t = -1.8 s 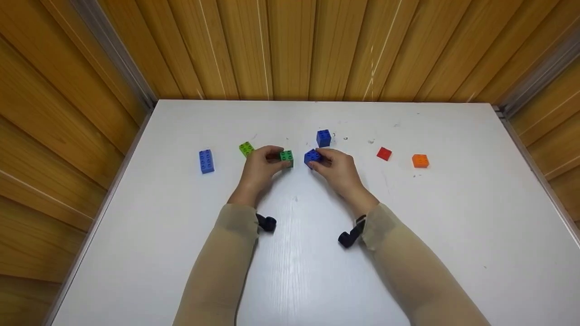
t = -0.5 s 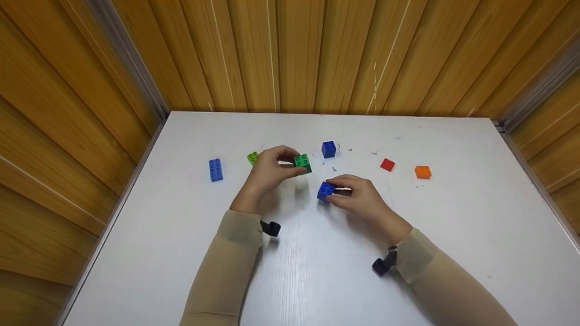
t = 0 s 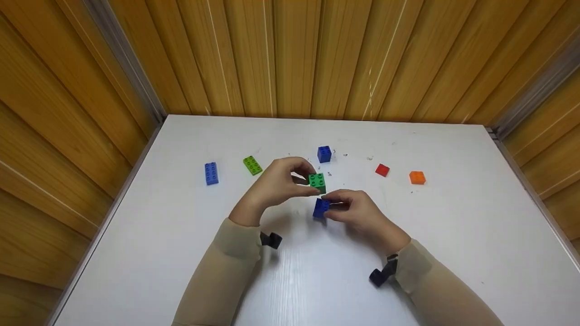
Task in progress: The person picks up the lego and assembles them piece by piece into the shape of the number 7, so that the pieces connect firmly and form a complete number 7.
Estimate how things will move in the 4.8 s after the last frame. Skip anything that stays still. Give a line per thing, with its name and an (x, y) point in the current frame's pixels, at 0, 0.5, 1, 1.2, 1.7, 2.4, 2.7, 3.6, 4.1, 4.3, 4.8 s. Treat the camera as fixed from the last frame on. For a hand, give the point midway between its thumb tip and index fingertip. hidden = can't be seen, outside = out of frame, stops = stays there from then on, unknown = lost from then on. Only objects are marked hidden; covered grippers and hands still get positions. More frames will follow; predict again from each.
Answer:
dark blue square brick: (321, 209) (322, 216) stops
dark green square brick: (317, 183) (324, 199) (326, 204) stops
left hand: (323, 188) (328, 204) (329, 210) (329, 210) (328, 211) (328, 212) (329, 214) (328, 213) (326, 162) (325, 151) (323, 150)

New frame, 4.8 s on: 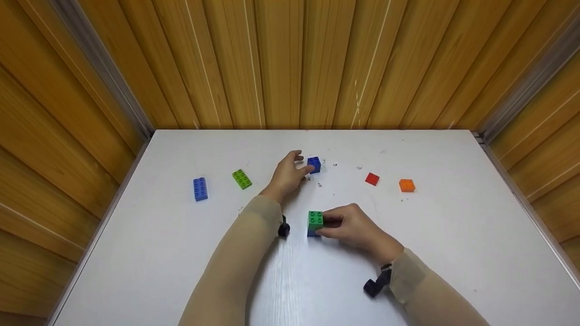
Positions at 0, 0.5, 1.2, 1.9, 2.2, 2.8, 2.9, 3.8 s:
dark blue square brick: (314, 165) (313, 164) (314, 166) (311, 174) (311, 178) (313, 187) (314, 188) (317, 209)
left hand: (312, 161) (314, 167) (315, 170) (311, 178) (312, 182) (313, 186) (314, 188) (319, 211)

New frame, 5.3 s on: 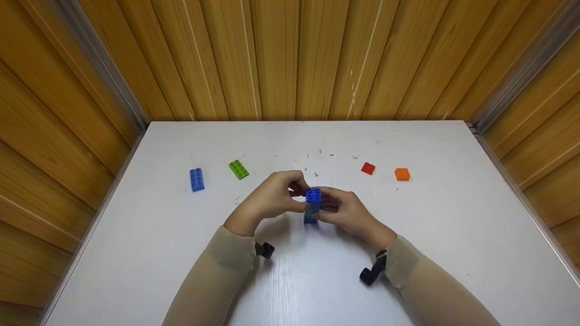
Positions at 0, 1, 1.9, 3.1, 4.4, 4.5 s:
left hand: (313, 204) (321, 201) (304, 186) (239, 163) (249, 167) (252, 166)

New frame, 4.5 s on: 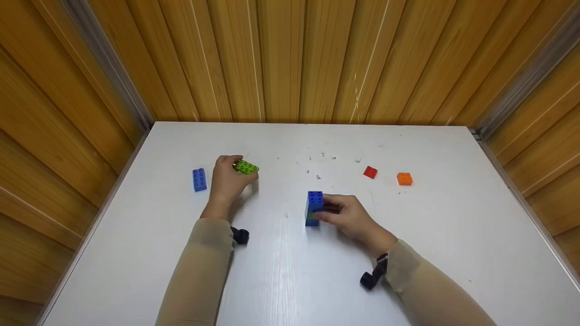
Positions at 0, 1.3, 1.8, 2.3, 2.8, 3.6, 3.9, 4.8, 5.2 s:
lime green flat brick: (246, 167) (283, 163) (293, 175) (302, 183) (308, 190) (307, 195) stops
left hand: (255, 167) (289, 166) (301, 180) (311, 189) (316, 195) (321, 200) stops

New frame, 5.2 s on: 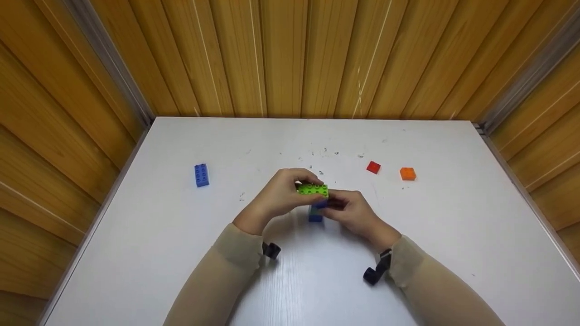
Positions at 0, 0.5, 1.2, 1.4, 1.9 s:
dark blue square brick: (315, 218) (315, 218) (319, 221) (321, 223) (324, 227)
dark green square brick: (314, 212) (316, 211) (320, 215) (321, 218) (324, 222)
dark blue square brick: (320, 204) (318, 204) (320, 206) (321, 210) (326, 215)
lime green flat brick: (313, 190) (313, 189) (317, 195) (318, 198) (322, 204)
left hand: (329, 196) (330, 196) (329, 185) (329, 168) (348, 159)
right hand: (322, 206) (328, 196) (329, 200) (328, 204) (329, 215)

